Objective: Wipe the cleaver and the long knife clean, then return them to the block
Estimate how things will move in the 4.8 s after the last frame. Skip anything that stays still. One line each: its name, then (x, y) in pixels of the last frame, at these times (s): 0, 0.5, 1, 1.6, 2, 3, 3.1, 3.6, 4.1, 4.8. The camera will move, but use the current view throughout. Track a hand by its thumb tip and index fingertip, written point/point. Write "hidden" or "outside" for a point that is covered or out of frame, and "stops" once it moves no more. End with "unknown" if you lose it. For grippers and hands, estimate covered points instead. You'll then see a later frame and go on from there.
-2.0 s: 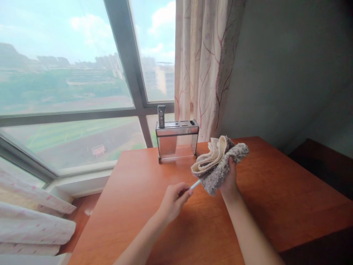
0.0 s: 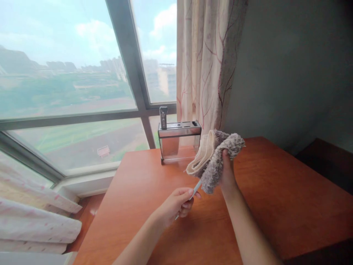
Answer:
fluffy gray and cream cloth: (215, 160) (213, 158) (203, 163) (204, 161) (195, 173) (197, 178) (195, 176) (200, 180) (199, 164) (200, 169)
long slim knife with dark handle: (199, 184) (197, 179) (195, 179) (192, 170) (193, 168) (194, 172) (191, 172) (195, 175) (187, 172) (183, 165)
left hand: (192, 190)/(198, 199) (191, 186)/(197, 193) (190, 186)/(189, 197) (185, 183)/(187, 186) (184, 181)/(183, 194) (182, 181)/(182, 187) (181, 180)/(182, 187) (182, 183)/(183, 192) (181, 179)/(185, 187) (179, 176)/(183, 183)
right hand: (224, 152)/(215, 147) (225, 152)/(216, 151) (215, 156)/(200, 153) (208, 157)/(208, 153) (205, 161)/(196, 161) (202, 164)/(197, 166) (202, 164)/(198, 166) (202, 164)/(195, 167) (193, 167)/(196, 163) (203, 162)/(202, 158)

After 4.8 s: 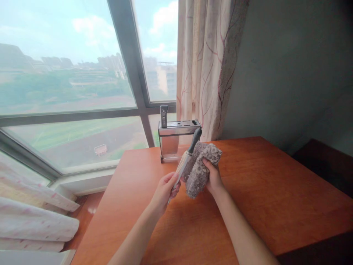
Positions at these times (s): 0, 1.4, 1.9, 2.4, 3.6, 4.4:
fluffy gray and cream cloth: (200, 168) (195, 168) (201, 161) hidden (207, 164) (183, 173)
long slim knife with dark handle: (184, 163) (187, 171) (196, 164) (195, 175) (197, 175) (189, 152)
left hand: (180, 174)/(183, 181) (185, 179)/(186, 182) (186, 181)/(187, 184) (188, 182)/(195, 192) (189, 182)/(193, 192) (184, 180)/(182, 180)
right hand: (203, 160)/(202, 157) (198, 161)/(197, 158) (211, 156)/(205, 153) unknown

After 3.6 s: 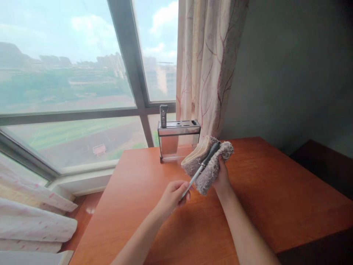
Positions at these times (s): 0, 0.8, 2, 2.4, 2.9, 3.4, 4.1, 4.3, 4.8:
fluffy gray and cream cloth: (207, 164) (183, 172) (189, 174) (195, 171) (201, 170) (202, 169) (202, 175) (199, 177) (193, 182)
long slim knife with dark handle: (197, 174) (189, 152) (197, 149) (208, 150) (214, 145) (217, 151) (213, 149) (209, 149) (199, 150)
left hand: (189, 182)/(193, 192) (184, 180)/(182, 180) (186, 186)/(190, 185) (186, 195)/(191, 195) (193, 203)/(198, 195) (190, 198)/(199, 188) (197, 196)/(192, 191) (193, 193)/(190, 185) (175, 172)/(177, 172)
right hand: (219, 155)/(210, 151) (186, 175)/(185, 168) (191, 168)/(191, 165) (199, 162)/(199, 160) (211, 158)/(206, 154) (208, 159)/(207, 158) (210, 157)/(200, 156) unknown

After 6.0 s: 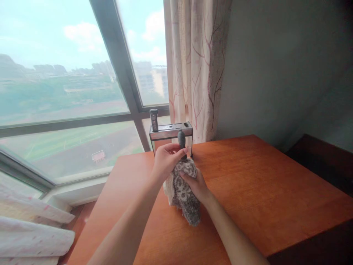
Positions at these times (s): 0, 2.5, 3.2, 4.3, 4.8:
fluffy gray and cream cloth: (183, 191) (181, 189) (181, 190) (188, 182) (187, 188)
long slim knife with dark handle: (184, 158) (166, 98) (171, 123) (170, 129) (170, 129)
left hand: (188, 151)/(187, 150) (166, 79)/(165, 81) (173, 117)/(171, 109) (184, 160)/(179, 149) (182, 183)/(183, 176)
right hand: (181, 172)/(178, 169) (177, 175)/(176, 172) (176, 176)/(175, 174) (193, 164)/(185, 163) (193, 161)/(186, 160)

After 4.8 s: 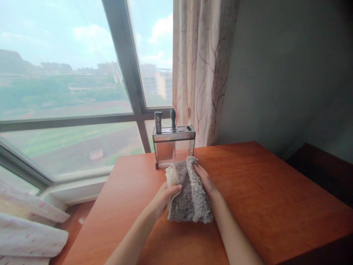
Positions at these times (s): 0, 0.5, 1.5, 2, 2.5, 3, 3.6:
fluffy gray and cream cloth: (188, 191) (181, 188) (184, 186) (183, 188) (185, 186) (185, 190) (203, 187)
left hand: (183, 186)/(184, 179) (169, 181)/(176, 178) (167, 175)/(176, 172) (175, 180)/(185, 180) (175, 185)/(181, 182) (177, 184)/(183, 183) (193, 185)/(193, 177)
right hand: (194, 164)/(188, 163) (194, 168)/(189, 168) (174, 210)/(177, 181) (189, 186)/(184, 178) (186, 197)/(182, 181) (181, 202)/(177, 186) (217, 176)/(217, 168)

